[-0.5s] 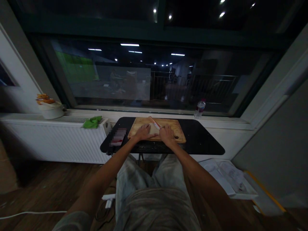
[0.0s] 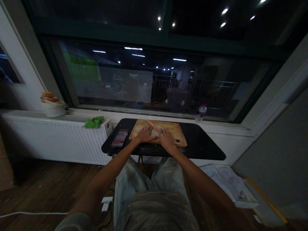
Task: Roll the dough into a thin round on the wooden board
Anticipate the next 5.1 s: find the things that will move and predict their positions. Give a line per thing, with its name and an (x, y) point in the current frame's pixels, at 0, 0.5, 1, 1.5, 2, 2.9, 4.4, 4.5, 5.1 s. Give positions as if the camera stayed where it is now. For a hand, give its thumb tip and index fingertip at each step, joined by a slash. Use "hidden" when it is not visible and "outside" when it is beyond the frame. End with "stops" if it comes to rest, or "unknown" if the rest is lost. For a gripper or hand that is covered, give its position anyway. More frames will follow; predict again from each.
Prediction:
wooden rolling pin with red label: (157, 130) (160, 127) (156, 131) (154, 133) (156, 139) (156, 139) (156, 137) (156, 137) (155, 139)
left hand: (158, 136)/(153, 128) (157, 137)/(153, 131) (147, 122)/(146, 122) (149, 131)/(151, 129) (147, 137)/(151, 128) (150, 140)/(152, 133) (150, 139)/(154, 130) stops
right hand: (160, 135)/(159, 129) (164, 130)/(164, 129) (162, 131)/(158, 128) (160, 132)/(159, 134) (163, 136)/(162, 130) (159, 142)/(157, 135) (159, 139)/(156, 132) (159, 139)/(157, 133) (161, 143)/(159, 132)

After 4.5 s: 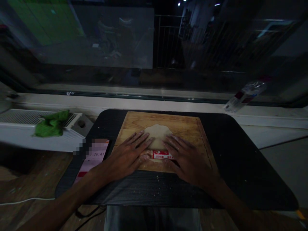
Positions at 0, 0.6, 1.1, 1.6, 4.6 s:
wooden rolling pin with red label: (158, 155) (156, 162) (160, 143) (159, 143) (156, 139)
left hand: (147, 156)/(154, 138) (147, 157)/(152, 138) (148, 128)/(147, 117) (147, 134)/(147, 126) (143, 137)/(141, 135)
right hand: (164, 159)/(160, 142) (168, 166)/(164, 146) (166, 131)/(164, 116) (164, 135)/(169, 122) (170, 133)/(170, 124)

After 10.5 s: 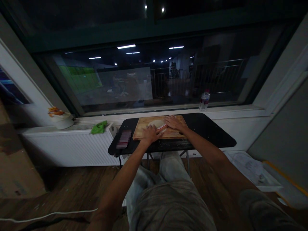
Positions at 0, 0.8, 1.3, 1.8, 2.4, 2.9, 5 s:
wooden rolling pin with red label: (161, 129) (162, 121) (158, 126) (159, 123) (162, 128) (160, 131) (159, 133)
flat round of pale dough: (157, 126) (157, 127) (152, 131) (158, 129) stops
left hand: (162, 132)/(156, 127) (161, 133)/(164, 132) (146, 134)/(145, 132) (158, 132)/(152, 126) (153, 124)/(149, 123) (154, 127)/(155, 126) unknown
right hand: (164, 122)/(163, 122) (168, 123)/(168, 119) (163, 127)/(165, 126) (165, 126)/(166, 125) (165, 129)/(165, 129) (163, 132)/(164, 129) (165, 130)/(168, 125)

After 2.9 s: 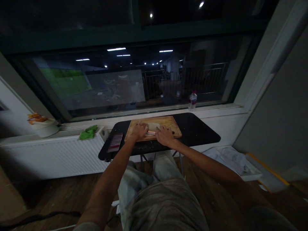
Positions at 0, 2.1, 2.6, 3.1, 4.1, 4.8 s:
right hand: (155, 133)/(155, 130) (156, 130)/(159, 125) (156, 121)/(156, 119) (160, 127)/(161, 122) (157, 120)/(156, 117) (161, 128)/(163, 123)

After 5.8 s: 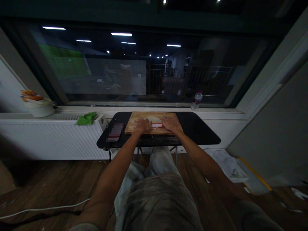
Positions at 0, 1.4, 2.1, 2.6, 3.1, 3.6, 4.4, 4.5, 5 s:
left hand: (150, 121)/(146, 122) (151, 121)/(148, 121) (151, 121)/(150, 119) (151, 121)/(150, 122) (154, 121)/(151, 120) (153, 121)/(152, 120) (156, 123)/(152, 118) (157, 124)/(152, 118) (156, 121)/(156, 119)
right hand: (161, 120)/(160, 118) (164, 122)/(165, 123) (164, 121)/(165, 118) unknown

